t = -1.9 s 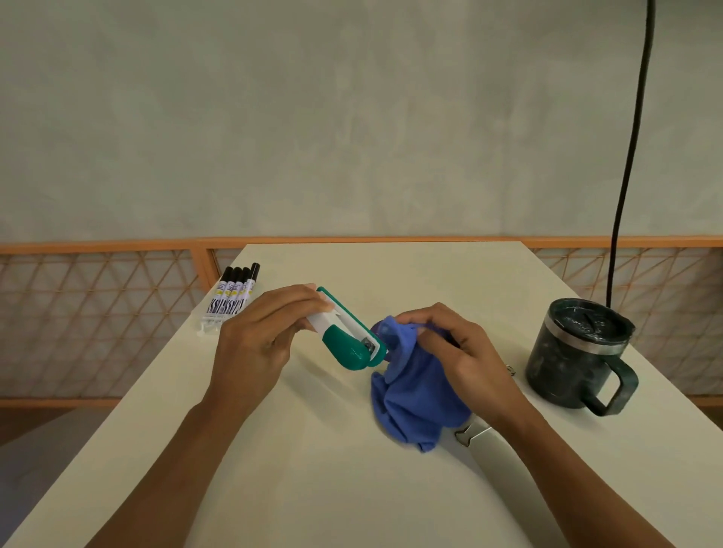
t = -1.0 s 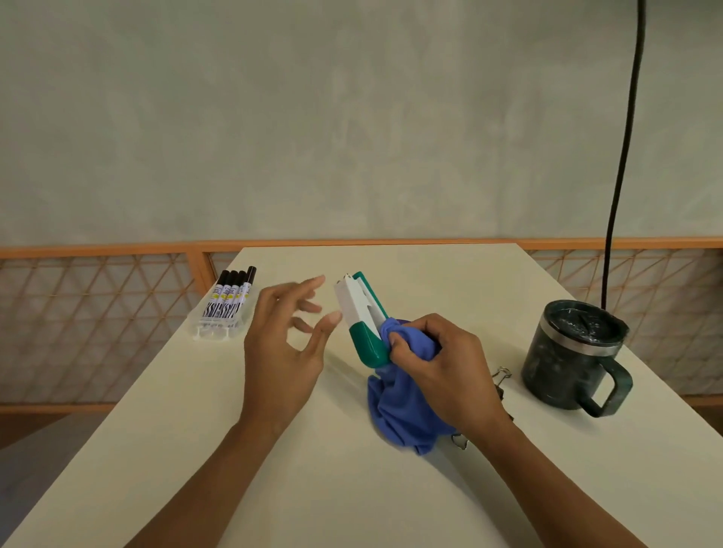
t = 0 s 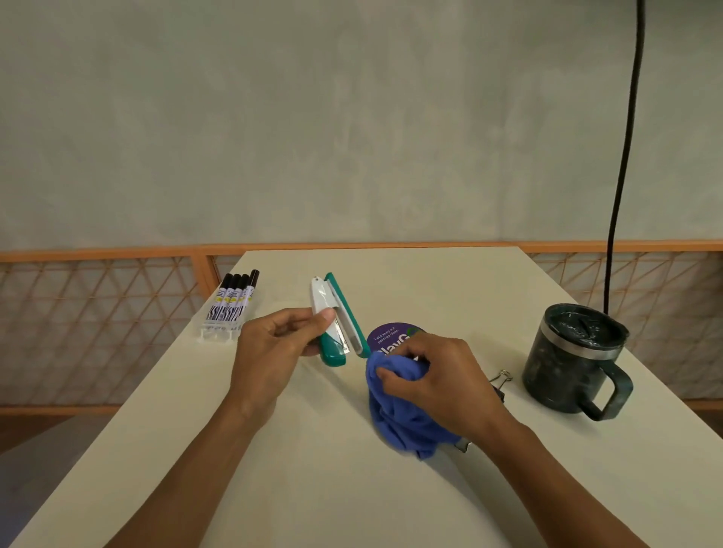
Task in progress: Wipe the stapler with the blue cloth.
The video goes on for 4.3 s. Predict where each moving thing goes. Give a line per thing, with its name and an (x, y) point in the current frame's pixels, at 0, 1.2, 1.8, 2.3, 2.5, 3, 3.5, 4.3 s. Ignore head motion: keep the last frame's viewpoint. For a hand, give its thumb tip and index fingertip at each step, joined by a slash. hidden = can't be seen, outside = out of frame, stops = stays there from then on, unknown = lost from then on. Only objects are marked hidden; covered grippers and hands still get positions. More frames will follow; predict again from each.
green and white stapler: (337, 321) (344, 344) (338, 338) (333, 321) stops
blue cloth: (403, 409) (409, 420) (398, 422) stops
left hand: (328, 314)/(326, 311) (364, 312)/(328, 316) (345, 334)/(330, 319) (338, 316)/(320, 306) (338, 313)/(320, 304) (335, 319)/(325, 303) (333, 318)/(322, 303) (236, 330)/(241, 315)
right hand: (382, 370)/(393, 373) (389, 363)/(413, 384) (381, 369)/(405, 388) stops

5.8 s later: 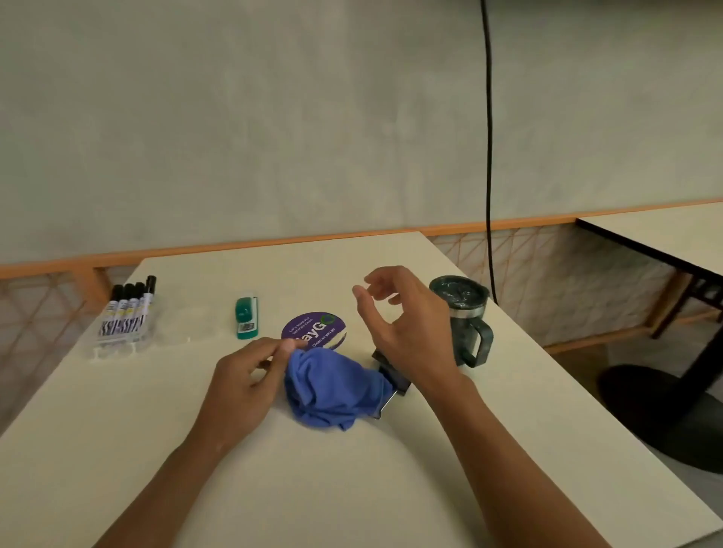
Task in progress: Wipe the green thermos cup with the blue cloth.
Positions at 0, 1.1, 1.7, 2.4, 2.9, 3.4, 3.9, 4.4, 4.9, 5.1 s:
blue cloth: (334, 388) (334, 388) (334, 388) (334, 388) (334, 388) (315, 398) (301, 355) (246, 357) (278, 329) (280, 326)
green thermos cup with handle: (461, 320) (397, 305) (312, 315) (276, 350) (231, 328) (223, 322) (217, 321) (204, 317) (216, 316) (221, 319)
left hand: (287, 346)/(304, 346) (291, 340)/(289, 315) (275, 352)/(270, 321) (259, 340)/(272, 328) (210, 321)/(226, 317) (206, 318)/(218, 315) (190, 315)/(207, 309) (176, 308)/(212, 303) (189, 303)/(224, 301) (193, 310)/(230, 302)
right hand: (360, 287)/(372, 280) (391, 306)/(423, 273) (321, 304)/(332, 285) (287, 320)/(291, 305) (312, 310)/(319, 317) (310, 353)/(316, 359) (332, 283)/(327, 290) (226, 378)/(237, 331) (237, 367)/(255, 307) (243, 355)/(258, 296)

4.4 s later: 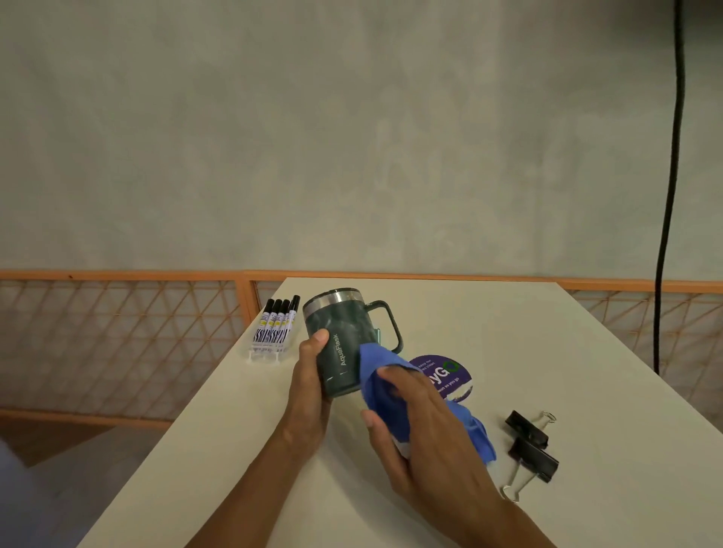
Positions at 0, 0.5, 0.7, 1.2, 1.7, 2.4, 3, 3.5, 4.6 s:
blue cloth: (398, 398) (429, 375) (434, 373) (413, 403) (409, 364) (401, 376) (408, 360) (383, 385) (398, 376)
green thermos cup with handle: (342, 342) (353, 344) (356, 347) (364, 350) (361, 351) (355, 347) (369, 359) (340, 335) (364, 340)
left hand: (329, 332)/(354, 332) (340, 330)/(364, 332) (342, 336)/(369, 333) (350, 339)/(369, 340) (352, 343)/(367, 337) (346, 337)/(362, 332) (364, 348)/(373, 337) (325, 321)/(352, 321) (334, 326)/(370, 320)
right hand: (371, 412)/(382, 366) (378, 403)/(399, 345) (387, 392)/(406, 336) (406, 382)/(417, 353) (394, 378)/(393, 326) (382, 385)/(395, 327) (397, 364)/(399, 316) (382, 402)/(378, 341) (398, 394)/(386, 355)

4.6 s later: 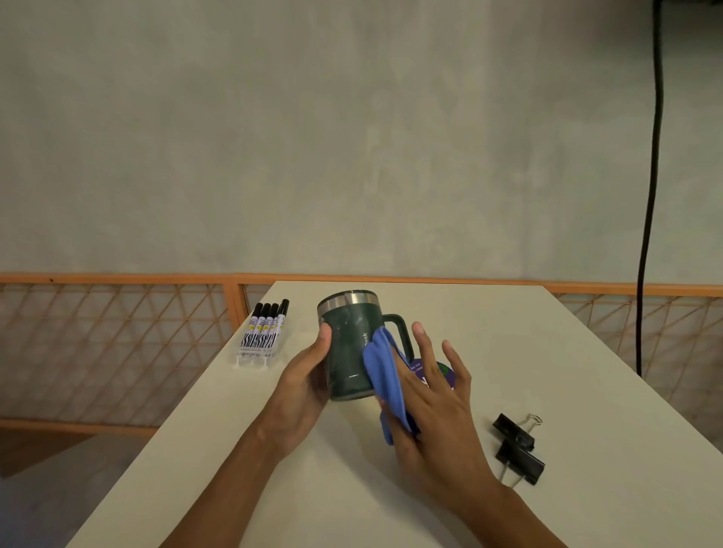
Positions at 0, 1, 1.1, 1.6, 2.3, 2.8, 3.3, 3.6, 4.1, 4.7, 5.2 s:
blue cloth: (386, 382) (386, 376) (374, 388) (408, 360) (378, 395) (381, 405) (384, 392) (404, 369) (377, 388) stops
green thermos cup with handle: (352, 345) (356, 359) (345, 351) (373, 367) (339, 344) (336, 341) (353, 344) (375, 370) (350, 350) (344, 346) (345, 345)
left hand: (323, 331)/(358, 324) (333, 333)/(365, 330) (320, 326)/(352, 322) (358, 338)/(381, 340) (320, 318)/(341, 319) (314, 323)/(334, 316) (328, 328)/(351, 329) (363, 347)/(375, 345) (336, 329)/(355, 334) (329, 323)/(350, 327) (330, 324)/(349, 330)
right hand: (387, 399)/(375, 360) (385, 392)/(380, 334) (377, 404)/(373, 342) (402, 362)/(399, 313) (383, 394)/(370, 354) (395, 390)/(382, 343) (395, 386)/(387, 336) (406, 366)/(404, 317) (379, 399)/(375, 342) (378, 396)/(382, 338) (373, 399)/(378, 339)

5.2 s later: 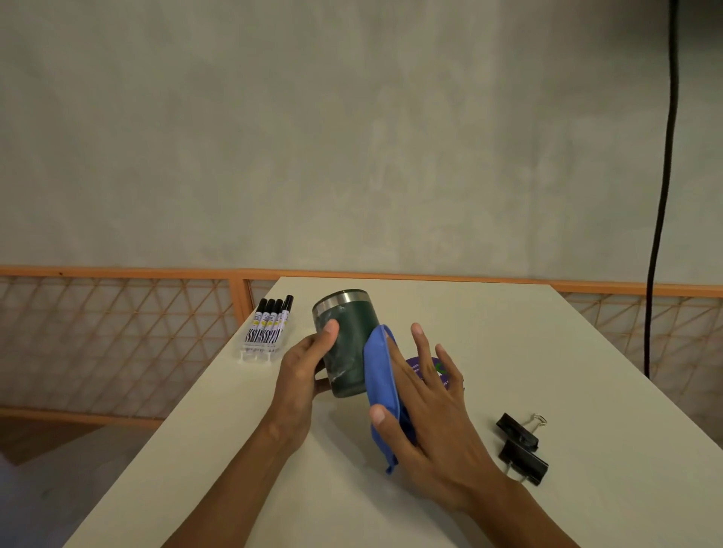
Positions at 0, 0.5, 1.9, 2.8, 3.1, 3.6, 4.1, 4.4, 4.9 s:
blue cloth: (382, 386) (398, 384) (368, 393) (378, 383) (395, 364) (398, 380) (416, 414) (411, 416) (391, 389)
green thermos cup with handle: (348, 342) (355, 339) (345, 345) (358, 352) (374, 367) (362, 343) (366, 344) (363, 343) (343, 336)
left hand: (334, 321)/(352, 327) (332, 328)/(357, 329) (334, 326)/(347, 328) (353, 334)/(351, 331) (371, 351)/(373, 341) (341, 326)/(359, 333) (348, 332)/(355, 330) (345, 334)/(364, 332) (295, 316)/(324, 330)
right hand: (376, 396)/(382, 337) (395, 381)/(399, 332) (364, 410)/(367, 344) (373, 395)/(377, 337) (395, 366)/(397, 315) (386, 384)/(401, 340) (430, 375)/(418, 355) (419, 378)/(416, 363) (393, 384)/(393, 350)

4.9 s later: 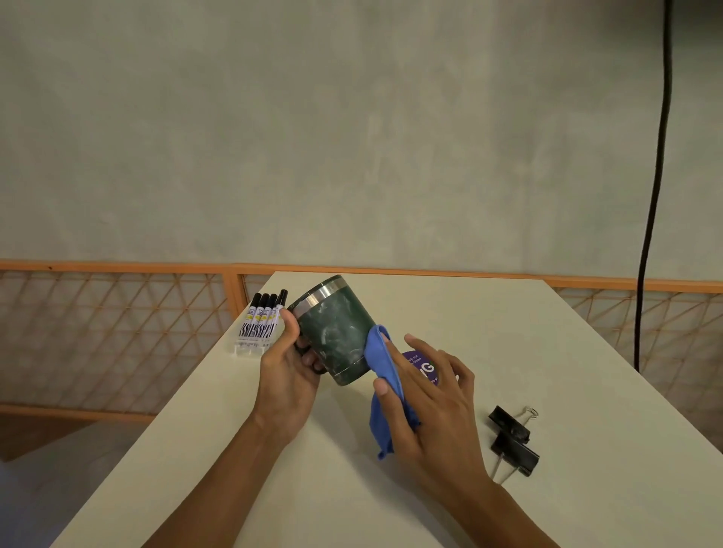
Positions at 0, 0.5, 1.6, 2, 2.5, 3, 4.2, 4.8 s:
blue cloth: (384, 382) (377, 382) (372, 367) (395, 364) (382, 359) (360, 380) (355, 388) (356, 386)
green thermos cup with handle: (337, 330) (340, 329) (346, 339) (367, 359) (360, 358) (336, 340) (325, 339) (329, 338)
left hand: (289, 310)/(318, 324) (290, 308)/(322, 328) (304, 310)/(339, 326) (330, 309)/(351, 325) (332, 315)/(345, 334) (294, 295)/(312, 320) (281, 299)/(303, 315) (283, 299)/(301, 320)
right hand: (387, 378)/(387, 343) (380, 385)/(377, 348) (379, 375)/(364, 342) (402, 353)/(395, 318) (386, 355)/(377, 316) (370, 388)/(358, 342) stops

